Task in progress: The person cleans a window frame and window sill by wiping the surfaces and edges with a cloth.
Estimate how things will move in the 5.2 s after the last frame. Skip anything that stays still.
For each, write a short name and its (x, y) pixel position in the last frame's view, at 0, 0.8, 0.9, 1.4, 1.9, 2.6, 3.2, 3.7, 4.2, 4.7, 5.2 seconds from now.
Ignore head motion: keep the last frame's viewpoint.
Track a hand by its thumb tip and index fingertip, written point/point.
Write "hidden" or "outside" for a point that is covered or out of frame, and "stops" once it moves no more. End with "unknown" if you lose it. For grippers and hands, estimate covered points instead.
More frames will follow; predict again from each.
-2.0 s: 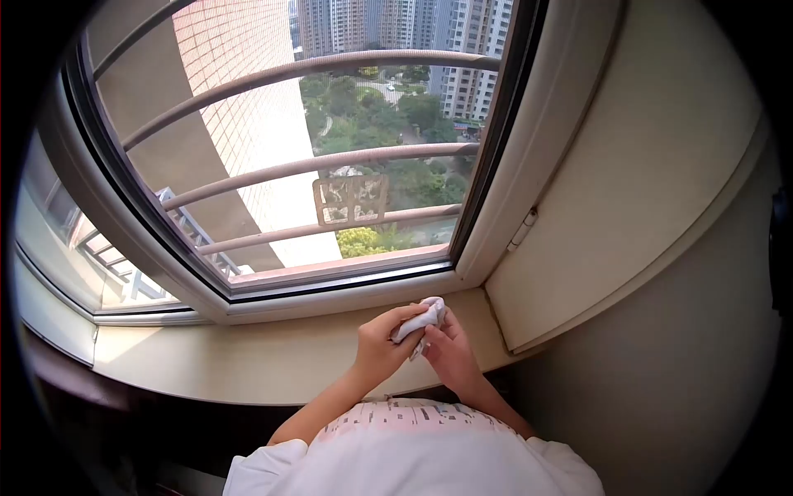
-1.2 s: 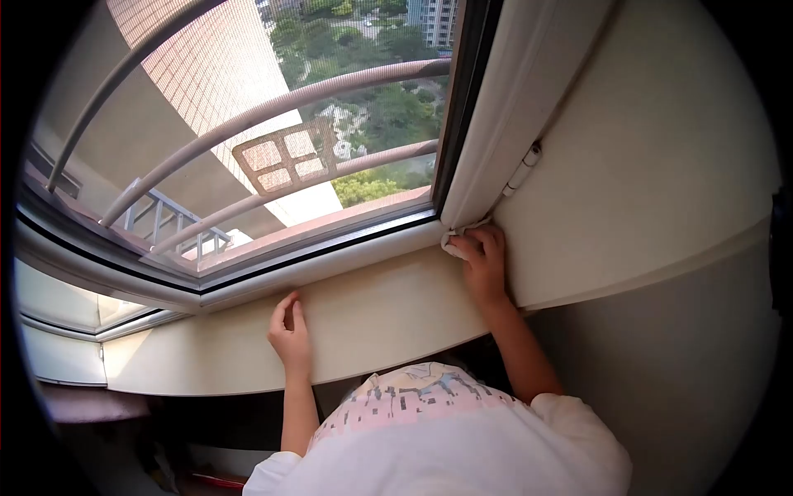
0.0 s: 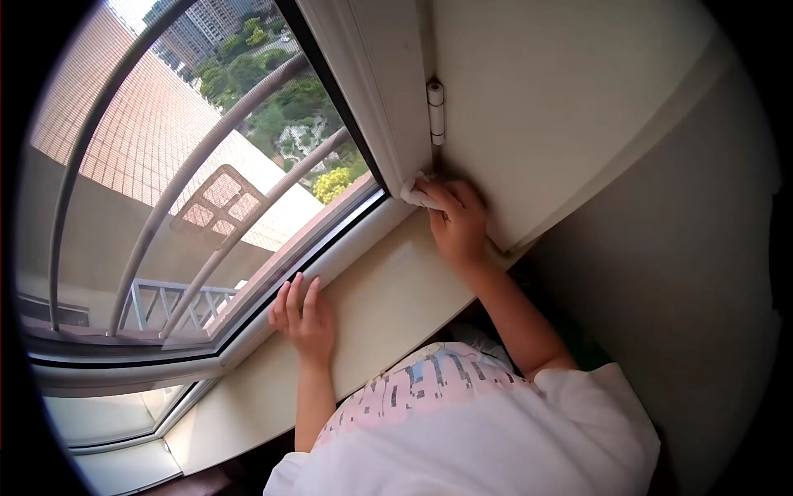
white cleaning cloth: (420, 193) (412, 218) (406, 224) (434, 195) (424, 202) (433, 196) (407, 218) (395, 228) (399, 223) (355, 266) (366, 257)
left hand: (314, 294)/(316, 280) (310, 294)/(314, 279) (310, 296)/(314, 282) (318, 305)/(324, 295) (316, 302)/(323, 294) (315, 305)/(323, 297) (317, 306)/(325, 297) (314, 305)/(322, 293) (294, 305)/(292, 290) stops
right hand: (431, 206)/(418, 190) (412, 223)/(416, 212) (404, 230)/(408, 219) (428, 207)/(435, 196) (426, 209)/(431, 197) (429, 199)/(436, 191) (406, 222)/(413, 213) (401, 233)/(402, 220) (393, 227)/(399, 217) (356, 268)/(359, 259) (360, 262)/(361, 253)

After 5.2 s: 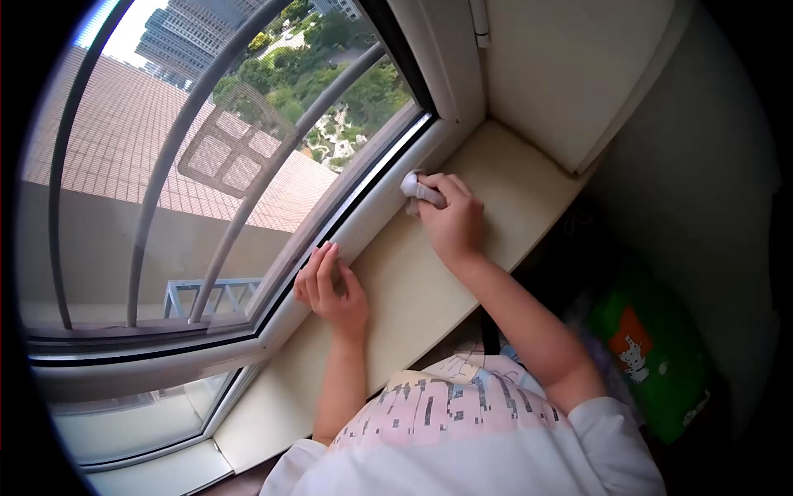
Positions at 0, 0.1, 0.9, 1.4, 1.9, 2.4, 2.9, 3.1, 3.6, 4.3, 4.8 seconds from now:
white cleaning cloth: (420, 191) (401, 212) (406, 206) (376, 238) (384, 227) (351, 264) (371, 248) (342, 280) (360, 260) (341, 283) (336, 287)
left hand: (338, 264)/(333, 245) (336, 265)/(334, 246) (328, 290)/(315, 281) (327, 289)/(318, 281) (327, 290)/(315, 283) (326, 289)/(315, 283) (301, 321)/(279, 311) (289, 337)/(250, 343) (285, 337)/(253, 346) (272, 353)/(262, 356) (272, 351)/(260, 357)
right hand: (414, 199)/(413, 187) (401, 214)/(401, 201) (404, 209)/(404, 196) (381, 241)/(378, 225) (387, 233)/(381, 217) (361, 267)/(353, 255) (370, 253)/(364, 238) (347, 283)/(338, 273) (357, 267)/(350, 254) (340, 291)/(329, 281) (339, 287)/(326, 278)

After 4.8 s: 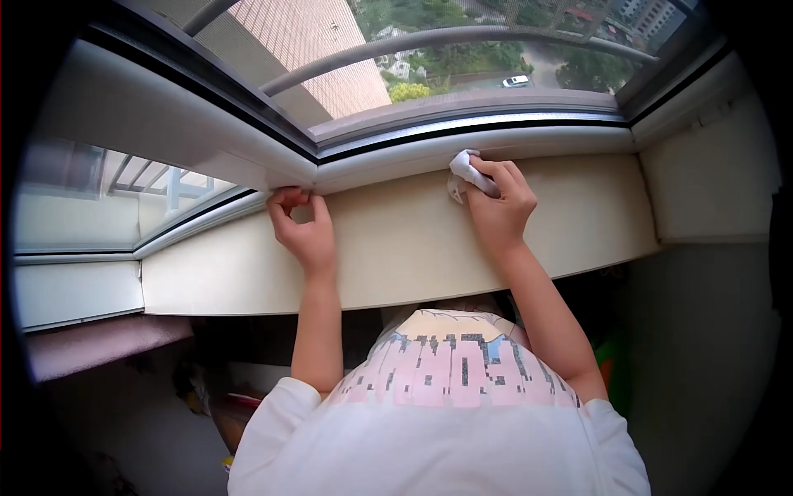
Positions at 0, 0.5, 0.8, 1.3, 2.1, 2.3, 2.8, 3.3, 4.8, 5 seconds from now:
white cleaning cloth: (468, 174) (428, 181) (443, 180) (429, 179) (348, 198) (394, 187) (316, 205) (301, 209) (348, 194) (444, 176)
left hand: (313, 193)/(297, 191) (299, 202)/(288, 193) (296, 208)/(276, 190) (299, 210)/(281, 188) (293, 213)/(283, 192) (296, 216)/(284, 192) (288, 213)/(285, 194) (286, 210)/(282, 193) (281, 200)/(280, 190) (281, 201)/(280, 190)
right hand: (465, 176)/(470, 159) (433, 187)/(428, 167) (435, 183)/(435, 164) (430, 182)/(426, 166) (353, 201)/(344, 187) (399, 190)/(393, 176) (327, 206)/(316, 193) (316, 214)/(306, 200) (364, 204)/(352, 187) (453, 181)/(446, 165)

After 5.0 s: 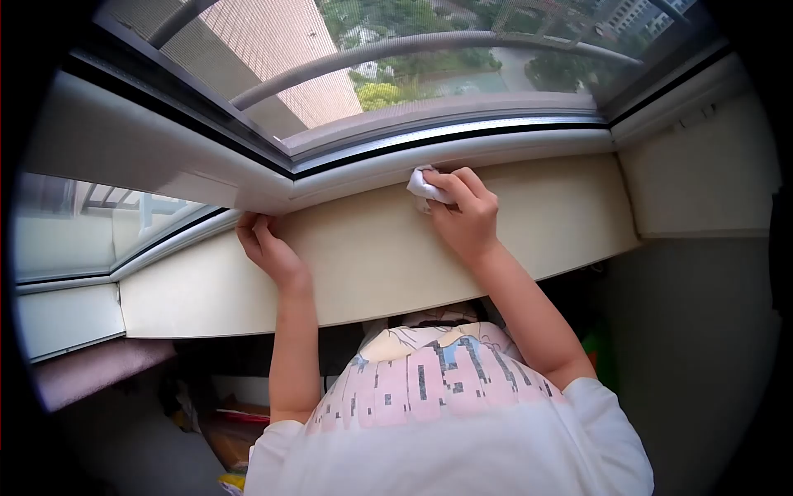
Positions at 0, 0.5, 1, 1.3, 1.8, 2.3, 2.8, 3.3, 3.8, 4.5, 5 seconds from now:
white cleaning cloth: (425, 186) (571, 164) (599, 159) (519, 170) (295, 223) (389, 217) (356, 169) (372, 185) (373, 262) (349, 256) (323, 241)
left hand: (257, 217)/(255, 205) (258, 217)/(253, 204) (258, 213)/(250, 203) (261, 216)/(252, 204) (272, 233)/(257, 208) (257, 224)/(258, 210) (253, 223)/(257, 209) (249, 230)/(245, 221) (381, 277)/(370, 242) (327, 257)/(296, 225) (307, 245)/(258, 216)
right hand: (433, 190)/(427, 175) (575, 167)/(579, 154) (602, 161)/(605, 150) (517, 172)/(525, 159) (308, 223)/(300, 214) (398, 223)/(376, 208) (348, 208)/(335, 194) (388, 190)/(369, 179) (387, 265)/(368, 240) (368, 246)/(364, 190) (320, 227)/(304, 204)

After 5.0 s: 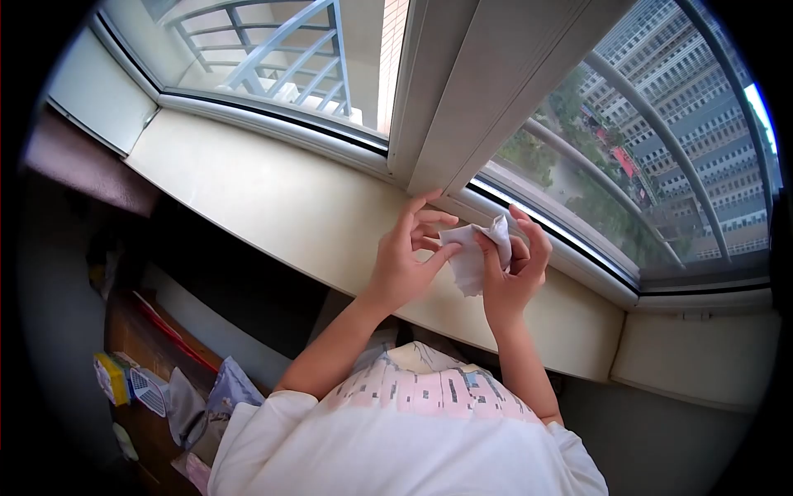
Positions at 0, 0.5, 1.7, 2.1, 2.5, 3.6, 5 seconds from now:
white cleaning cloth: (477, 250) (460, 212) (466, 221) (493, 244) (476, 223) (490, 232) (537, 257)
left hand: (453, 242)/(440, 191) (425, 208)/(421, 198) (422, 210)/(421, 205) (420, 210)/(421, 207) (432, 222)/(433, 210) (442, 225)/(451, 209) (458, 244)/(474, 238)
right hand: (475, 238)/(494, 218) (468, 206)/(473, 192) (473, 239)/(480, 216) (504, 246)/(509, 231) (477, 240)/(484, 218) (497, 247)/(502, 230) (535, 267)/(543, 260)

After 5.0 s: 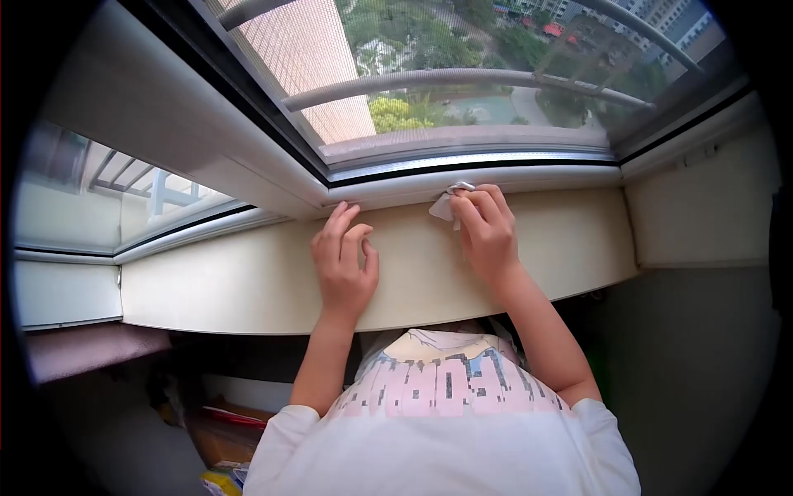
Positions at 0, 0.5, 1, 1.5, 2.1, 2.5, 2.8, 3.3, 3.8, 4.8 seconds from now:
white cleaning cloth: (450, 202) (448, 200) (487, 196) (498, 193) (522, 192) (547, 193) (590, 189) (610, 190) (602, 189) (416, 209)
left hand: (360, 240)/(367, 228) (367, 238)/(372, 220) (362, 238)/(368, 222) (369, 235)/(376, 221) (369, 236)/(375, 222) (368, 236)/(375, 220) (369, 234)/(376, 221) (369, 236)/(376, 224) (372, 232)/(377, 227) (332, 241)/(301, 220)
right hand: (458, 212)/(455, 203) (453, 214)/(455, 204) (488, 206)/(488, 200) (504, 206)/(504, 196) (535, 203)/(539, 193) (558, 201)/(563, 193) (591, 196)/(597, 188) (614, 193)/(620, 185) (609, 196)/(614, 184) (424, 223)/(421, 215)

